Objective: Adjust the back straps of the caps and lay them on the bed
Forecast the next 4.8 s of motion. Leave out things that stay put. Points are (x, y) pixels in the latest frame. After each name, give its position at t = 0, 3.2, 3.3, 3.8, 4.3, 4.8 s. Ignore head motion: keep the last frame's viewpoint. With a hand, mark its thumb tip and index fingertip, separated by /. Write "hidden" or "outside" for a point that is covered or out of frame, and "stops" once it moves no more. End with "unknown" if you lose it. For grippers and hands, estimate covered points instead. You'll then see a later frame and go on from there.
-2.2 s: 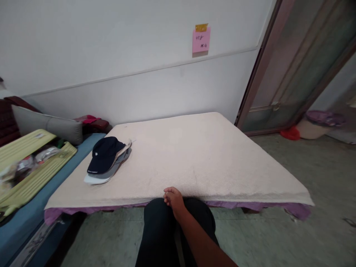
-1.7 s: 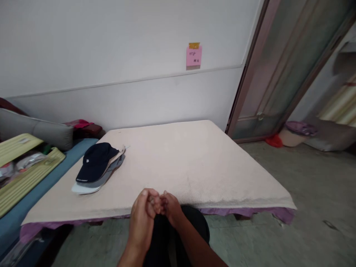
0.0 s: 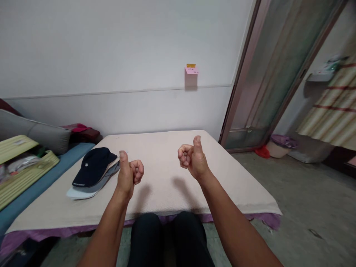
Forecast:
navy baseball cap: (94, 165) (96, 150) (98, 149) (153, 182) (175, 190) (167, 206)
left hand: (122, 152)/(141, 172) (97, 161)/(96, 161) (101, 160)/(98, 159) (152, 210)/(151, 207) (153, 220)/(159, 217) (146, 185)/(156, 188)
right hand: (198, 135)/(182, 156) (172, 181)/(170, 184) (171, 181)/(170, 184) (180, 170)/(170, 171) (190, 192)/(182, 181) (181, 191)/(173, 182)

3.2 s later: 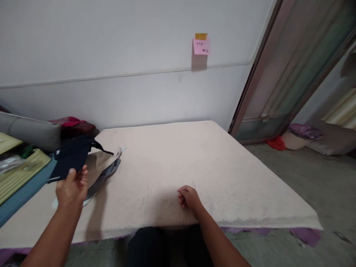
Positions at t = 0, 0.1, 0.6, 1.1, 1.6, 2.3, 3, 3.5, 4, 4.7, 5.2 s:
navy baseball cap: (74, 154) (76, 153) (155, 201) (189, 220) outside outside hidden hidden outside hidden hidden
left hand: (80, 168)/(78, 169) (84, 167)/(80, 167) (156, 236)/(154, 231) (158, 255)/(166, 245) (144, 214)/(160, 218) (151, 243)/(151, 230) outside outside (142, 263)/outside outside outside
right hand: (179, 186)/(177, 189) (178, 186)/(177, 190) (193, 180)/(179, 182) (223, 238)/(202, 210) (208, 246)/(190, 218) (217, 231)/(209, 217) outside/(240, 254) (227, 251)/(220, 244) (199, 246)/(188, 237) outside outside

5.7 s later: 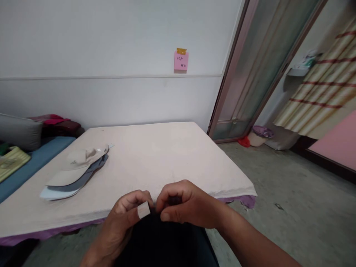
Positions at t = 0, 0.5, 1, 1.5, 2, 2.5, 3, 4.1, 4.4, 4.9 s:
navy baseball cap: (162, 241) (161, 238) (161, 237) (161, 238) (162, 236) (164, 235) (165, 235) (165, 231) stops
left hand: (149, 206)/(149, 208) (150, 207)/(149, 206) (153, 206)/(153, 203) (155, 211)/(156, 207) (156, 204)/(161, 203) (159, 199)/(162, 200) (159, 199)/(157, 203) (158, 189)/(159, 197) (160, 192)/(160, 199) (157, 191)/(154, 201)
right hand: (160, 216)/(159, 212) (159, 195)/(161, 197) (159, 199)/(161, 202) (160, 202)/(163, 204) (162, 199)/(164, 200) (160, 195)/(164, 199) (160, 194)/(161, 195) (164, 187)/(161, 190) (160, 187)/(159, 189) (159, 189)/(155, 191)

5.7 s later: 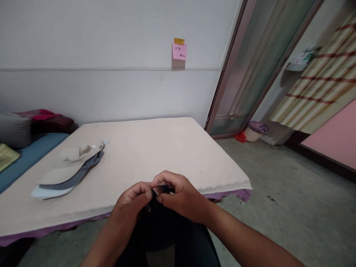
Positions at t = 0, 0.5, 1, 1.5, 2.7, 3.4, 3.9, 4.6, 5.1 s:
navy baseball cap: (160, 225) (160, 231) (164, 232) (166, 227) (178, 236) (176, 233) (178, 235) (159, 210) (162, 178)
left hand: (154, 189)/(151, 199) (155, 192)/(152, 201) (157, 201)/(152, 207) (153, 192)/(154, 202) (168, 203)/(156, 211) (169, 205)/(155, 208) (171, 204)/(161, 203) (133, 179)/(136, 172) (143, 176)/(149, 173)
right hand: (159, 197)/(153, 189) (162, 202)/(156, 195) (166, 208)/(161, 198) (167, 206)/(164, 196) (172, 215)/(165, 201) (171, 207)/(166, 200) (168, 207)/(167, 201) (186, 195)/(184, 191) (174, 156)/(178, 157)

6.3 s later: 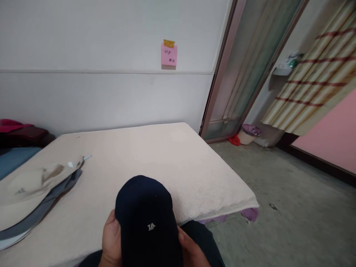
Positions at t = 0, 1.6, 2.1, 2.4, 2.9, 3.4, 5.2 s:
navy baseball cap: (147, 219) (187, 141) stops
beige baseball cap: (25, 191) (25, 191) (25, 191) (25, 191) (25, 191) hidden outside
right hand: (180, 234)/(167, 220) (201, 144)/(201, 144) (186, 179)/(185, 177) (182, 184)/(180, 182) (182, 183)/(181, 181) (183, 182)/(181, 181) outside

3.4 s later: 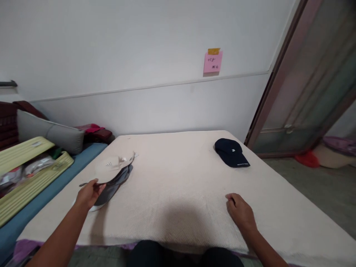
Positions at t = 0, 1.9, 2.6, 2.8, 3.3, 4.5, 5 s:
right hand: (230, 200)/(227, 198) outside outside outside unknown

